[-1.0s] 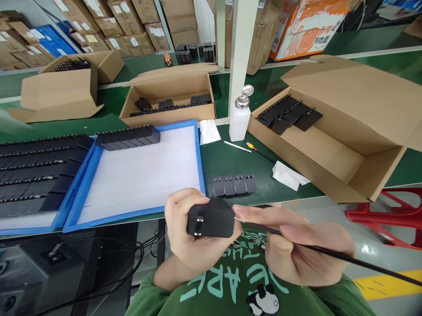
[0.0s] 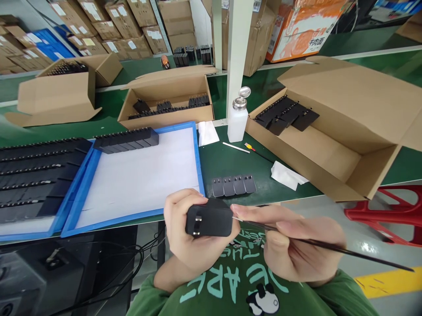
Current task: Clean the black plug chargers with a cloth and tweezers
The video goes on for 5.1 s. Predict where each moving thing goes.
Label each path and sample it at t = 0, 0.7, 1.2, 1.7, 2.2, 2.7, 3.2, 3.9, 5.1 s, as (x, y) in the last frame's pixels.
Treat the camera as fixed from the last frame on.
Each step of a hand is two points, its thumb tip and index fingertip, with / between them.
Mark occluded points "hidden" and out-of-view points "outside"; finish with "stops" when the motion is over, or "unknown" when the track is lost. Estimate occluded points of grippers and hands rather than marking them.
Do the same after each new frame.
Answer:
black tweezers: (311, 242) (310, 243) (308, 242) (308, 242) (306, 240) (305, 239) (319, 241) (264, 266) (282, 254)
right hand: (272, 236)/(283, 226) (274, 237)/(280, 230) (276, 237)/(284, 228) (269, 234)/(281, 227) (272, 234)/(278, 225) (274, 233)/(280, 223) (298, 239)/(305, 229) (244, 221)/(234, 221) (246, 227)/(246, 228)

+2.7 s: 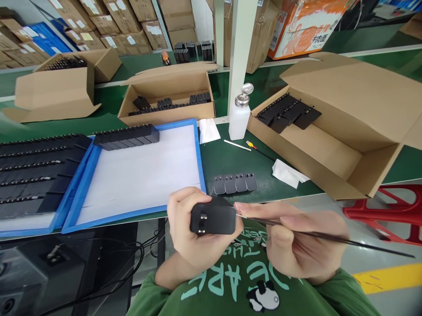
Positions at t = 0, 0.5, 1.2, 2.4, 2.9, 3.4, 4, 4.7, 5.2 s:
black plug charger: (214, 217) (215, 217) (217, 217) (218, 218) (218, 216) (218, 214) (221, 212) stops
black tweezers: (313, 234) (328, 237) (269, 262) (288, 250) (281, 214) (278, 208) (277, 205) stops
left hand: (227, 206)/(213, 201) (229, 204)/(213, 200) (232, 212)/(210, 201) (234, 209)/(215, 202) (239, 211)/(220, 200) (237, 207)/(217, 198) (239, 205)/(219, 196) (238, 202)/(226, 195) (237, 203)/(224, 195)
right hand: (280, 229)/(288, 218) (304, 235)/(314, 224) (248, 217)/(238, 218) (250, 223)/(250, 224) (240, 223)/(243, 214) (238, 213)/(242, 211) (238, 211)/(242, 209) (237, 212)/(242, 209) (238, 208)/(240, 208)

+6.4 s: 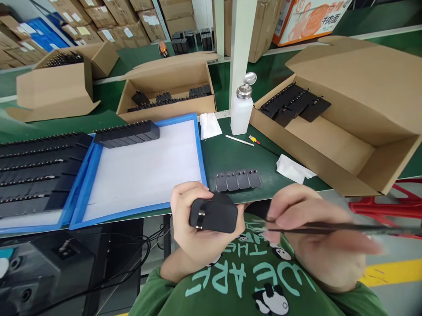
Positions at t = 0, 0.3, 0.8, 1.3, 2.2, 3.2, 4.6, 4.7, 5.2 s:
black tweezers: (304, 233) hidden hidden (319, 261) (312, 260) (309, 264) (306, 259) (304, 258) (304, 253)
left hand: (235, 201)/(215, 197) (231, 208)/(214, 198) (230, 208)/(214, 199) (232, 208)/(213, 199) (230, 208)/(212, 199) (230, 210)/(208, 202) (225, 207)/(209, 201) stops

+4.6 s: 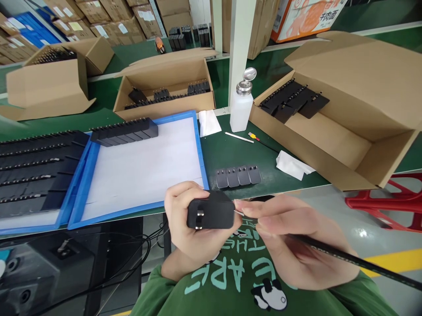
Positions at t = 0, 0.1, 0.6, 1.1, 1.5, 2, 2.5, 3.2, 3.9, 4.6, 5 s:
black plug charger: (211, 211) (212, 211) (212, 211) (212, 211) (212, 211) (212, 202) (237, 196) (239, 199) (235, 200) (233, 204) (229, 207)
black tweezers: (316, 244) (316, 244) (316, 242) (316, 242) (316, 242) (321, 154) (244, 143) stops
crumpled white cloth: (293, 165) (293, 165) (293, 165) (293, 165) (293, 165) (293, 165) (293, 165) (286, 161) (267, 205) (284, 215) (266, 208)
left hand: (227, 202)/(212, 195) (228, 203)/(212, 195) (230, 200)/(210, 193) (230, 201)/(210, 193) (230, 201)/(209, 194) (235, 196)/(216, 186) (254, 193)/(239, 182) (257, 194)/(243, 183) (258, 197)/(242, 187) (253, 196)/(239, 189) (248, 201)/(232, 191)
right hand: (263, 220)/(260, 239) (262, 220)/(258, 237) (261, 217)/(259, 234) (264, 220)/(260, 235) (262, 220)/(260, 236) (286, 168)/(290, 168) (262, 206)/(260, 185) (283, 164)/(286, 166) (255, 208)/(269, 207) (269, 191)/(280, 194) (265, 208)/(265, 204)

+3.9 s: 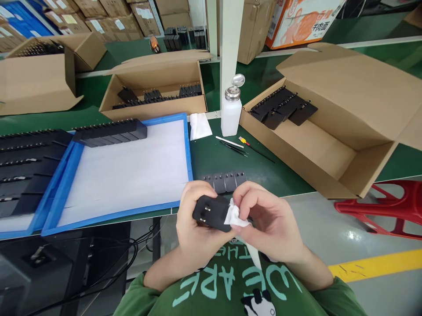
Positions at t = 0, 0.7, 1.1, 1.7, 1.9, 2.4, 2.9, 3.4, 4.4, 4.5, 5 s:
black plug charger: (212, 212) (208, 217) (204, 220) (207, 221) (207, 221) (205, 218) (194, 217) (196, 217) (199, 215) (200, 218) (208, 227)
crumpled white cloth: (239, 221) (256, 232) (239, 225) (235, 219) (234, 216) (233, 223) (256, 176) (257, 179) stops
left hand: (237, 209)/(219, 199) (231, 208)/(214, 203) (226, 213)/(206, 204) (226, 215)/(208, 205) (226, 213)/(211, 206) (223, 207)/(203, 204) (220, 206)/(196, 202) (221, 208)/(198, 201) (222, 209)/(201, 200) (225, 216)/(203, 199) (221, 242)/(212, 215)
right hand: (233, 221)/(245, 222) (245, 205)/(257, 208) (241, 222)/(236, 221) (239, 234)/(224, 232) (245, 232)/(226, 227) (243, 227)/(229, 229) (258, 171)/(257, 168) (239, 226)/(222, 216) (262, 248)/(242, 253) (257, 241)/(240, 237) (236, 241)/(212, 239)

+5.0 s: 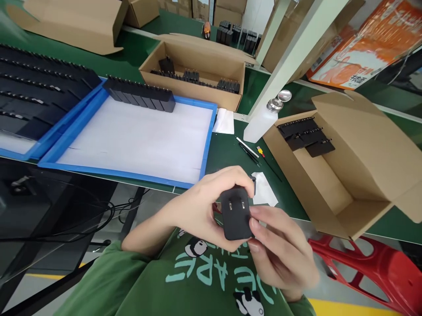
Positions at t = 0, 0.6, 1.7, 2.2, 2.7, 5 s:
black plug charger: (236, 212) (212, 197) (203, 212) (207, 210) (211, 208) (208, 203)
left hand: (239, 231)/(252, 202) (232, 214)/(223, 179) (231, 217)/(205, 193) (232, 211)/(211, 191) (237, 210)/(217, 190) (243, 208)/(215, 186)
right hand: (256, 235)/(253, 222) (257, 154)/(257, 149) unknown

